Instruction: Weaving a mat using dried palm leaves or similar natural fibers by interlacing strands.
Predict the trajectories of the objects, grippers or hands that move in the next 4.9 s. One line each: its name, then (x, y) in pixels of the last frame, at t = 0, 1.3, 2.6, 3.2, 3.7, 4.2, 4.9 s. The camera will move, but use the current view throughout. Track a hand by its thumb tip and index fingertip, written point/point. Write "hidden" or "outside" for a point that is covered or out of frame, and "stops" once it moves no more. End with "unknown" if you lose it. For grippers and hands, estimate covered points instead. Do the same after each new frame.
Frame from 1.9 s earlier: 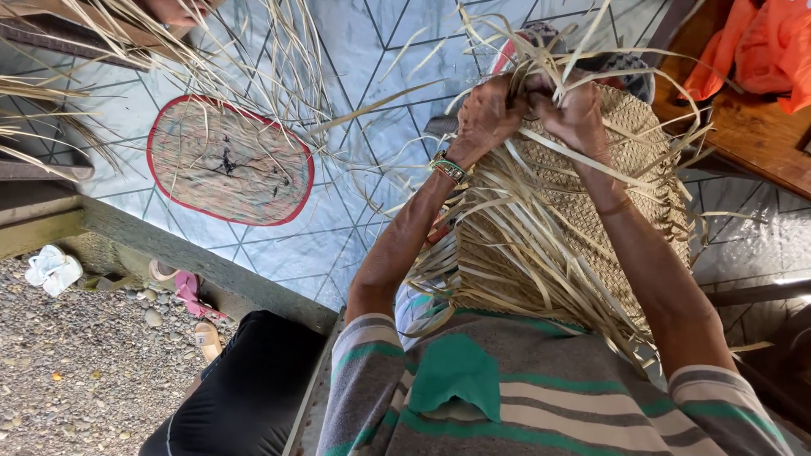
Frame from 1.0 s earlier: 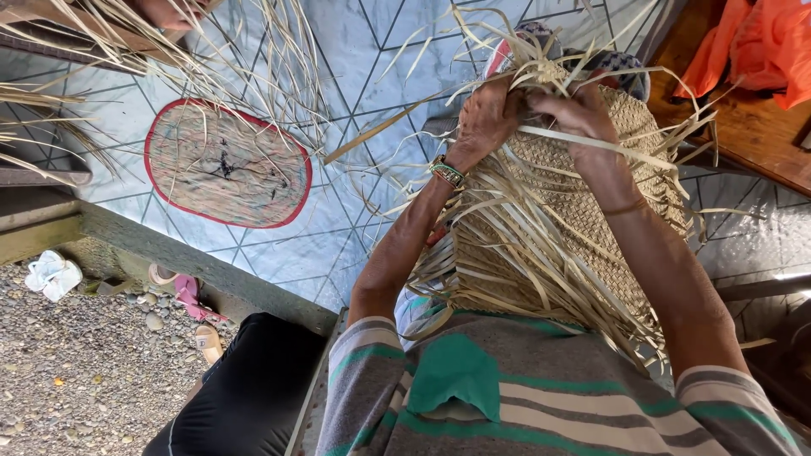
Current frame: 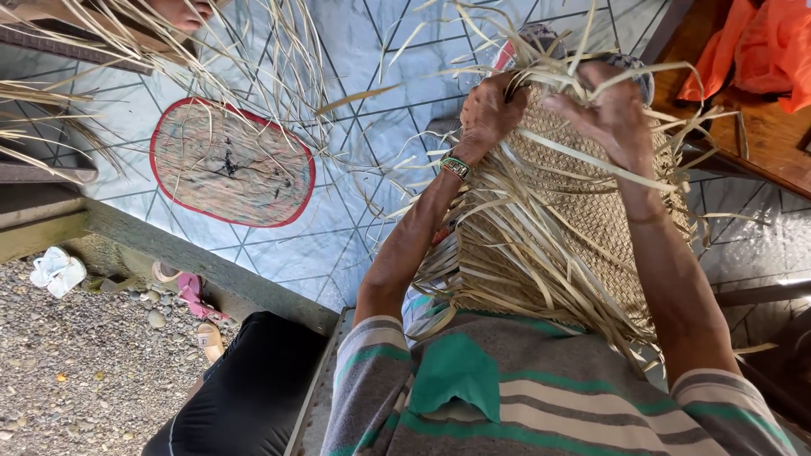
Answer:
left hand: (521, 91)/(527, 83) (525, 89)/(523, 83) (496, 108)/(495, 110) (500, 107)/(508, 108) (503, 109)/(505, 109) (504, 112)/(507, 109) (503, 103)/(511, 98)
right hand: (550, 97)/(571, 92) (533, 111)/(549, 113) (516, 132)/(527, 111) (509, 118)/(513, 117) (514, 111)/(526, 119) (525, 93)/(528, 92) (526, 103)/(531, 102)

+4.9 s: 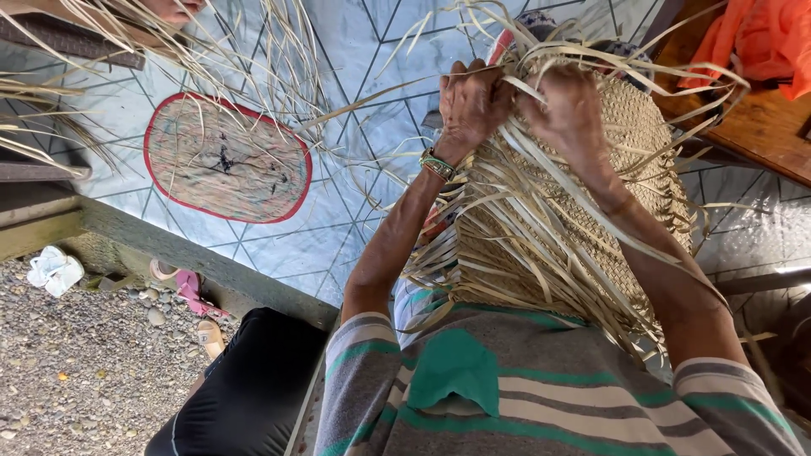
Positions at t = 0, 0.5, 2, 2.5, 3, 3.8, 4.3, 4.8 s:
left hand: (502, 90)/(510, 84) (510, 86)/(518, 81) (507, 92)/(523, 72) (515, 89)/(523, 70) (513, 86)/(519, 79) (514, 84)/(521, 73) (517, 82)/(516, 65) (517, 80)/(519, 56)
right hand: (525, 89)/(531, 89) (528, 100)/(528, 92) (531, 89)/(543, 86) (535, 90)/(541, 107) (529, 100)/(530, 95) (536, 72)/(538, 72) (539, 92)/(558, 60) (547, 91)/(557, 95)

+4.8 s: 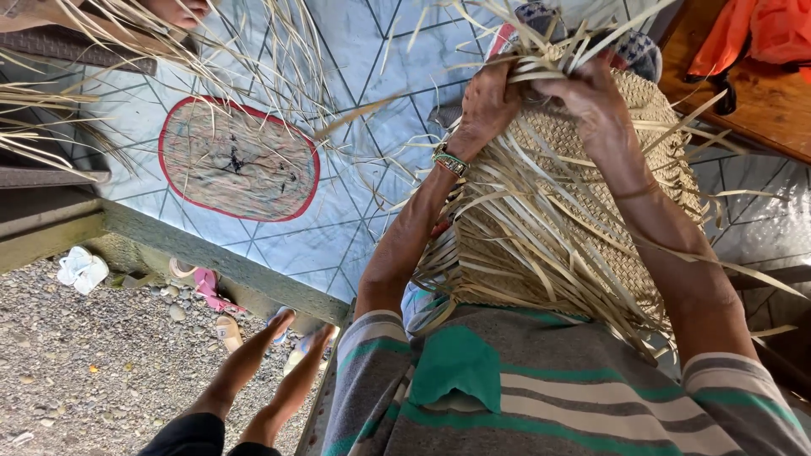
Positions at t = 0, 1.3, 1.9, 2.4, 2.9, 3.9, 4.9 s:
left hand: (515, 80)/(515, 57) (530, 79)/(533, 69) (530, 75)/(521, 77) (528, 73)/(516, 81) (537, 75)/(532, 62) (529, 75)/(531, 64) (488, 87)/(485, 93)
right hand: (545, 90)/(556, 94) (548, 96)/(586, 83) (527, 122)/(554, 106) (760, 32)/(786, 13) (581, 99)/(574, 98) (526, 99)/(532, 88) (529, 104)/(527, 84)

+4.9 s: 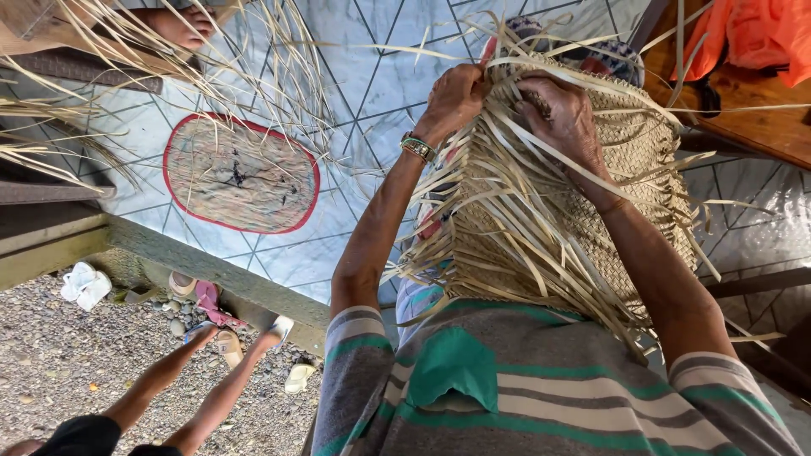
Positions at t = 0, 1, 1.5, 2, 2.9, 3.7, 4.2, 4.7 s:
left hand: (481, 89)/(477, 94) (490, 93)/(490, 95) (500, 95)/(497, 95) (500, 86)/(506, 87) (500, 88)/(502, 97) (516, 87)/(521, 75) (513, 81)/(522, 78) (507, 75)/(517, 65)
right hand: (520, 104)/(518, 84) (511, 97)/(521, 102) (515, 65)/(511, 64) (512, 101)/(524, 102) (528, 78)/(527, 68) (525, 100)/(531, 85) (538, 77)/(543, 80) (518, 85)/(533, 84)

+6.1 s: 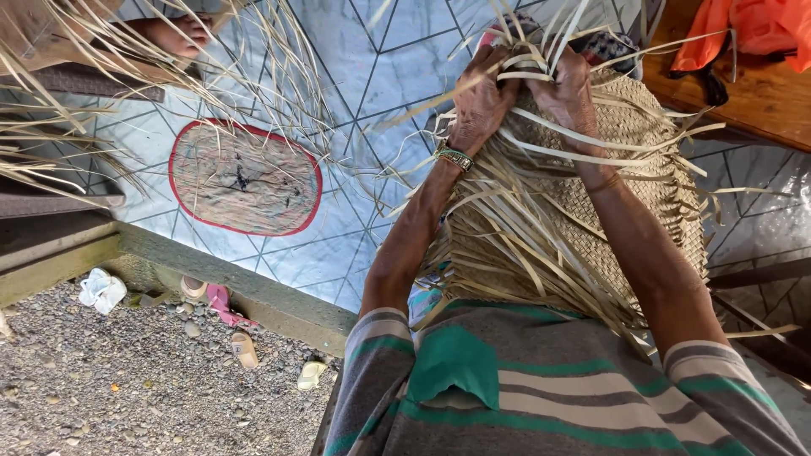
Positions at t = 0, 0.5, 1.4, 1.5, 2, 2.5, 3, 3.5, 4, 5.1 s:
left hand: (513, 74)/(514, 55) (504, 72)/(509, 56) (520, 80)/(517, 70) (524, 70)/(521, 71) (511, 43)/(498, 58) (520, 68)/(514, 76) (560, 81)/(531, 91) (557, 77)/(550, 73) (553, 80)/(550, 62) (539, 66)/(519, 79)
right hand: (520, 62)/(527, 57) (520, 75)/(525, 51) (510, 110)/(530, 86) (523, 112)/(542, 73) (515, 123)/(539, 110) (628, 116)/(647, 136) (563, 73)/(570, 63) (567, 61)/(565, 51) (562, 60)/(564, 54) (529, 100)/(538, 93)

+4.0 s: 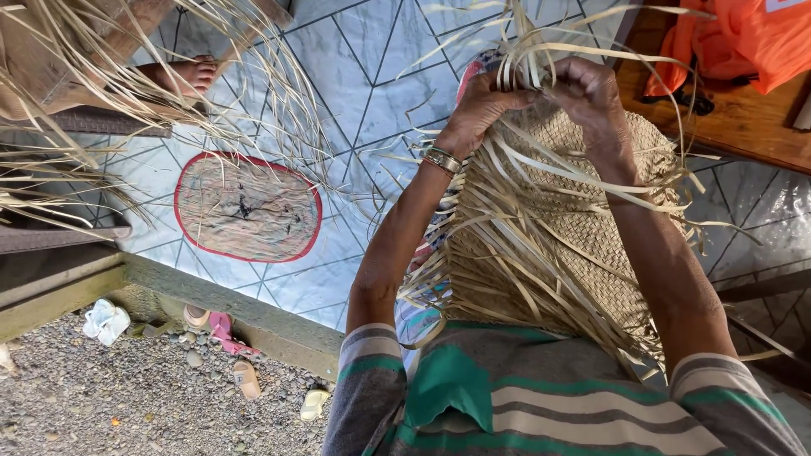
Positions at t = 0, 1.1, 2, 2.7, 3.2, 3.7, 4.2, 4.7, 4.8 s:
left hand: (533, 104)/(531, 87) (522, 89)/(504, 102) (466, 104)/(470, 114) (481, 106)/(480, 108) (479, 101)/(481, 101) (478, 111)/(489, 94) (481, 98)/(478, 104) (494, 105)/(487, 98) (492, 113)/(488, 104)
right hand: (541, 85)/(542, 79) (512, 122)/(521, 116) (508, 113)/(504, 114) (490, 126)/(493, 125) (493, 114)/(493, 114) (493, 94)/(498, 87) (502, 111)/(510, 116) (508, 106)/(508, 110) (508, 100)/(506, 95)

